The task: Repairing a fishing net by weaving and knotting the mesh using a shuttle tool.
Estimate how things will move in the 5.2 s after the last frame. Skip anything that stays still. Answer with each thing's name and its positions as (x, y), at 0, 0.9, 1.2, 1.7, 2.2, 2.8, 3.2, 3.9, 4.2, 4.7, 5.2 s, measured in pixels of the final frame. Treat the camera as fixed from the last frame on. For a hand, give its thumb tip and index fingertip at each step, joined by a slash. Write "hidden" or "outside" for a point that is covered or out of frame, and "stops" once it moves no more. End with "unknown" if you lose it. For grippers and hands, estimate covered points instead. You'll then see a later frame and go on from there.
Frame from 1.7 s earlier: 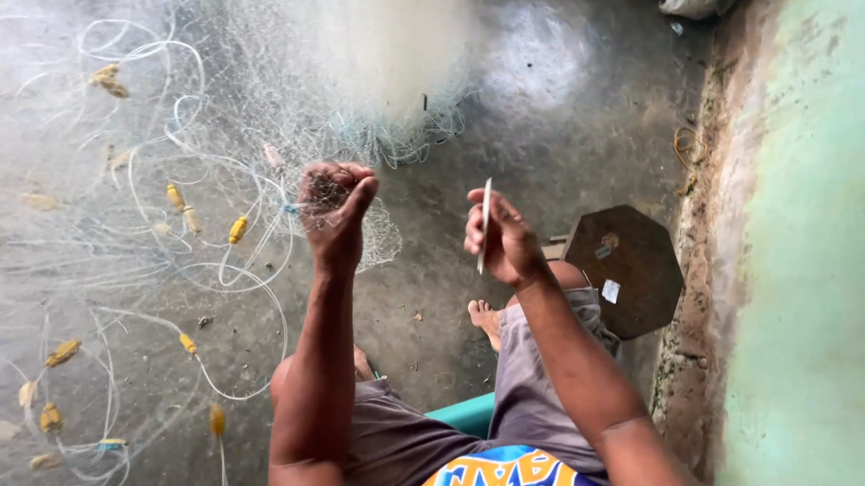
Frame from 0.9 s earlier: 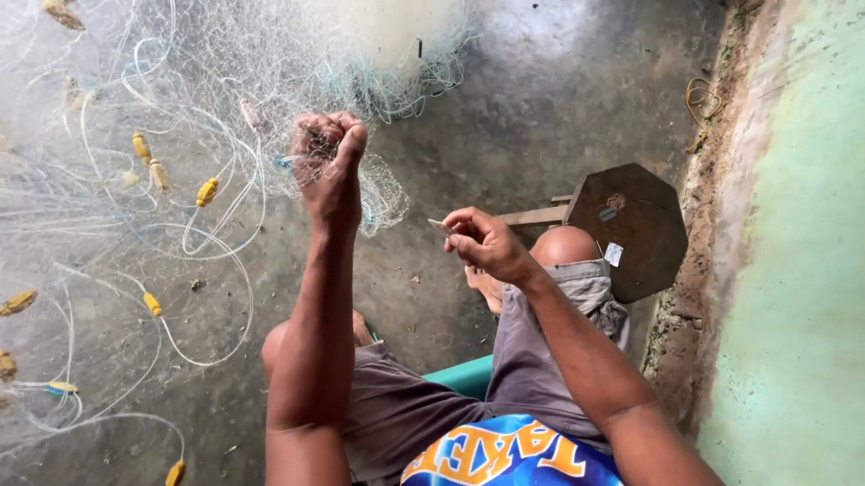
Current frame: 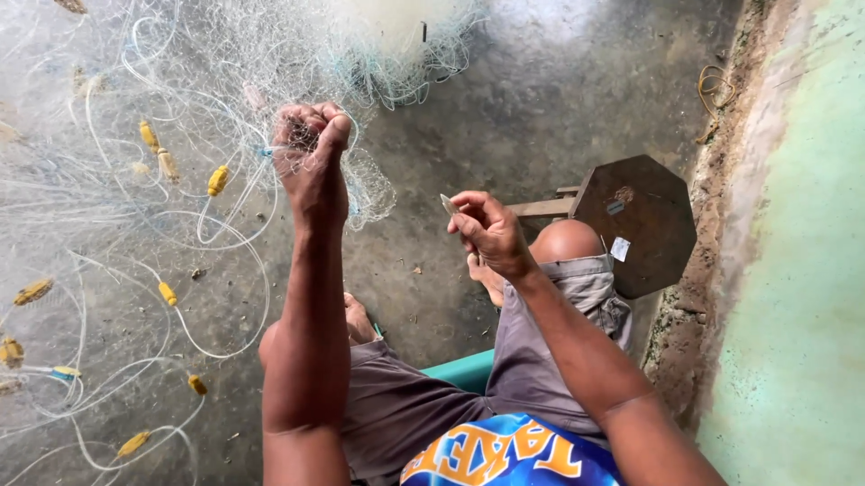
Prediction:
translucent fishing net: (304, 111) (303, 108) (295, 107) (279, 106) (278, 121) (377, 134) (421, 115) (394, 100) (371, 99) (344, 87) (321, 50)
white netting shuttle: (459, 223) (461, 223) (459, 232) (544, 181) (456, 250) (437, 251) (490, 207) (490, 207) hidden hidden hidden
small dark razor blade: (615, 207) (615, 207) (615, 207) (615, 207) (615, 207) (615, 207) (615, 207) (574, 178) (555, 164) (518, 138) (440, 68)
left hand: (347, 113)/(320, 128) (342, 110)/(315, 124) (332, 111)/(308, 124) (294, 116)/(263, 129) (314, 127)/(278, 139) (388, 147)/(365, 169) (385, 141)/(369, 156) (384, 115)/(368, 116) (401, 95)/(391, 128) (396, 101)/(374, 120) (398, 84)/(382, 99)
right hand: (455, 215)/(455, 200) (458, 212)/(458, 198) (457, 223)/(457, 214) (559, 168)/(557, 165) (449, 228)/(447, 215) (433, 256)/(411, 249) (600, 210)/(591, 200) (580, 235)/(596, 222) (594, 211)/(592, 212) (534, 129)/(530, 121) (450, 67)/(456, 56)

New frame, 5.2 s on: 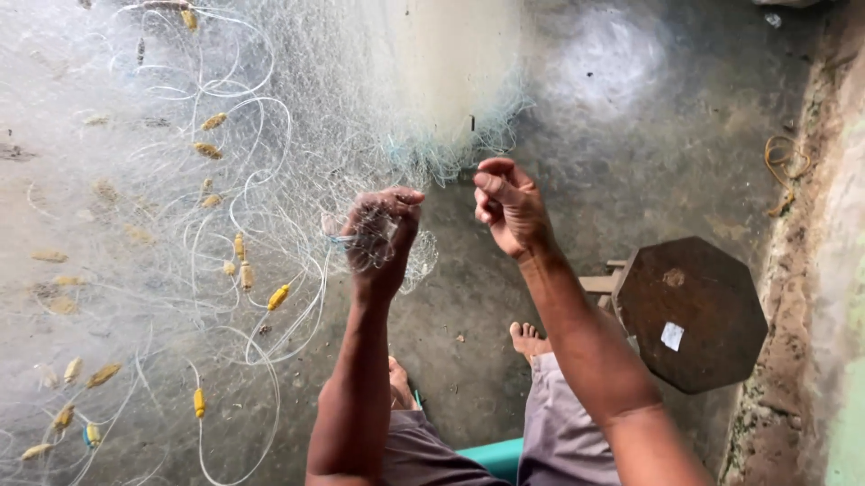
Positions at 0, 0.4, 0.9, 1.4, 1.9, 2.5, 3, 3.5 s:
translucent fishing net: (362, 182) (374, 169) (397, 175) (389, 177) (386, 180) (382, 185) stops
small dark razor blade: (472, 174) (461, 185) (441, 193) (440, 178) (442, 179) (440, 179) stops
left hand: (423, 204)/(409, 216) (433, 192)/(417, 205) (450, 192)/(435, 204) (440, 189)/(426, 200) stops
right hand: (477, 177)/(483, 167) (467, 169)/(465, 164) (448, 179)/(443, 172) (444, 185)/(442, 179) (440, 184)/(440, 180) (440, 182)/(438, 182) (441, 182)/(437, 182) (442, 188)/(436, 189)

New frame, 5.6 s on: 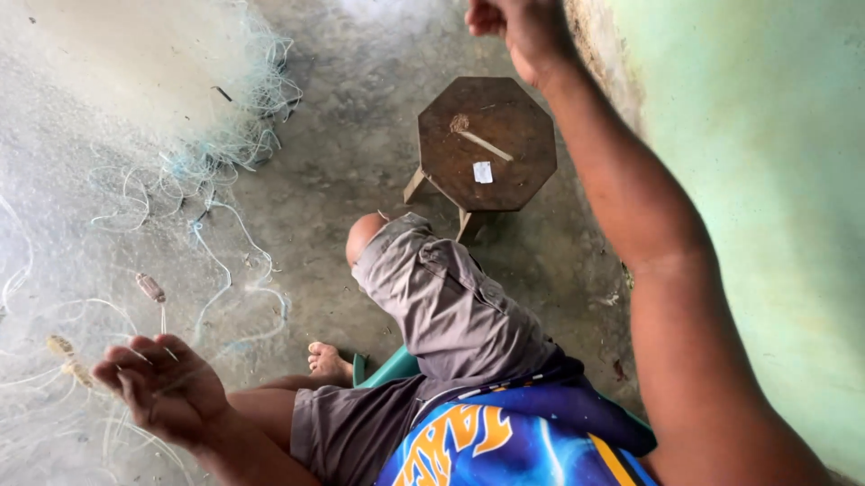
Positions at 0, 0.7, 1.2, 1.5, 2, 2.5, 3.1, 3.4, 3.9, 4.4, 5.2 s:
translucent fishing net: (189, 277) (207, 272) (221, 256) (209, 257) (198, 255) (235, 293) (380, 270) (366, 270) (377, 282) (384, 230) (400, 193)
left hand: (125, 373)/(100, 368) (180, 415)/(164, 408) (242, 341)/(226, 336) (239, 338)/(226, 333) (254, 340)/(245, 333) (315, 426)/(311, 425) outside (345, 482)/(337, 477) outside (351, 363)/(344, 360) (387, 152)/(383, 142)
right hand: outside/(479, 22) (558, 161)/(558, 167) (427, 258)/(430, 253) (416, 244)/(411, 241) (435, 215)/(431, 207) (374, 235)/(376, 261) (527, 176)/(524, 182) (533, 208)/(526, 214) (542, 207)/(535, 212) (564, 226)/(560, 233) (567, 238)/(566, 244)

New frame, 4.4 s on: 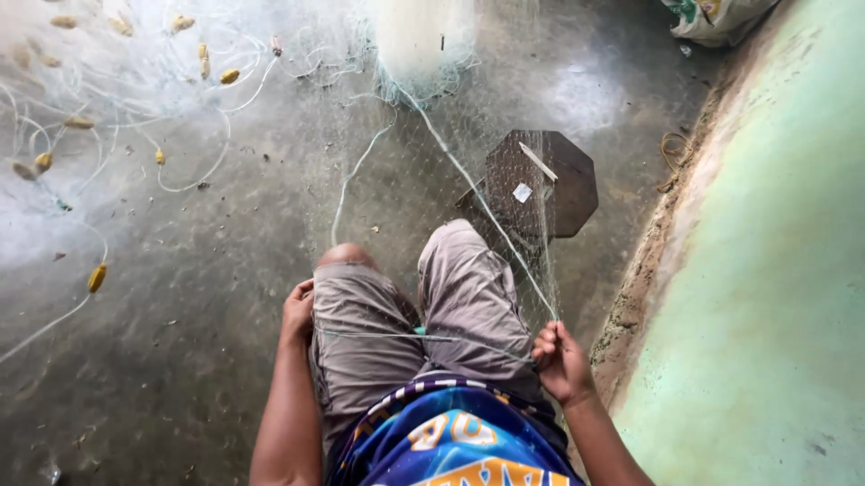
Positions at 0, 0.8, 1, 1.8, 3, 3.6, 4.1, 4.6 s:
translucent fishing net: (432, 209) (468, 173) (472, 166) (467, 170) (448, 199) (374, 239) (384, 243) (422, 244)
left hand: (320, 281)/(318, 277) (488, 111)/(491, 107) (502, 105)/(502, 99) (404, 75)/(407, 76) (389, 284)/(395, 272) (237, 432)/(240, 421) (204, 389)/(208, 380) (235, 397)/(234, 385)
right hand: (558, 322)/(551, 325) (554, 331)/(548, 335) (553, 332)/(548, 335) (562, 331)/(558, 333) (521, 303)/(512, 313) (515, 210)/(507, 211) (683, 278)/(688, 276) (611, 290)/(609, 282)

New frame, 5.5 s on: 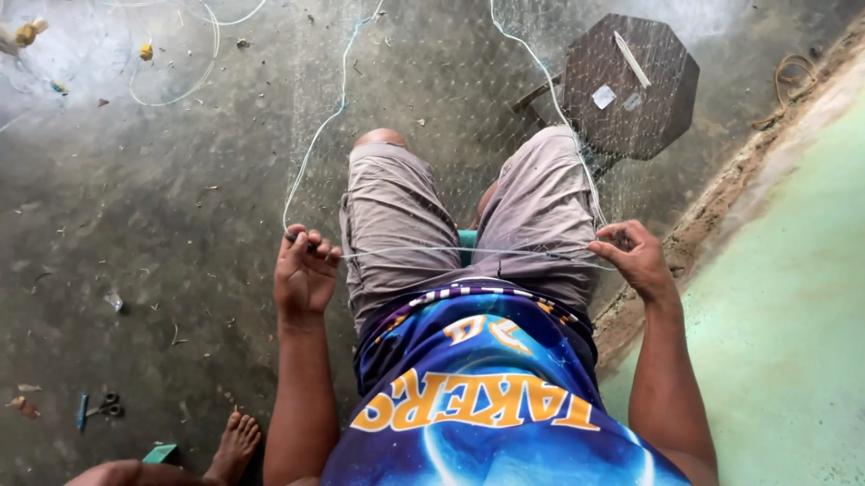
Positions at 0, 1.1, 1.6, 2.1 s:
translucent fishing net: (439, 149) (475, 149) (467, 143) (522, 124)
left hand: (301, 237)/(299, 227) (352, 243)/(358, 231) (318, 222)/(323, 213) (442, 216)/(490, 237)
right hand: (594, 246)/(602, 231) (639, 215)/(628, 223) (615, 237)/(606, 242) (565, 243)/(556, 249)

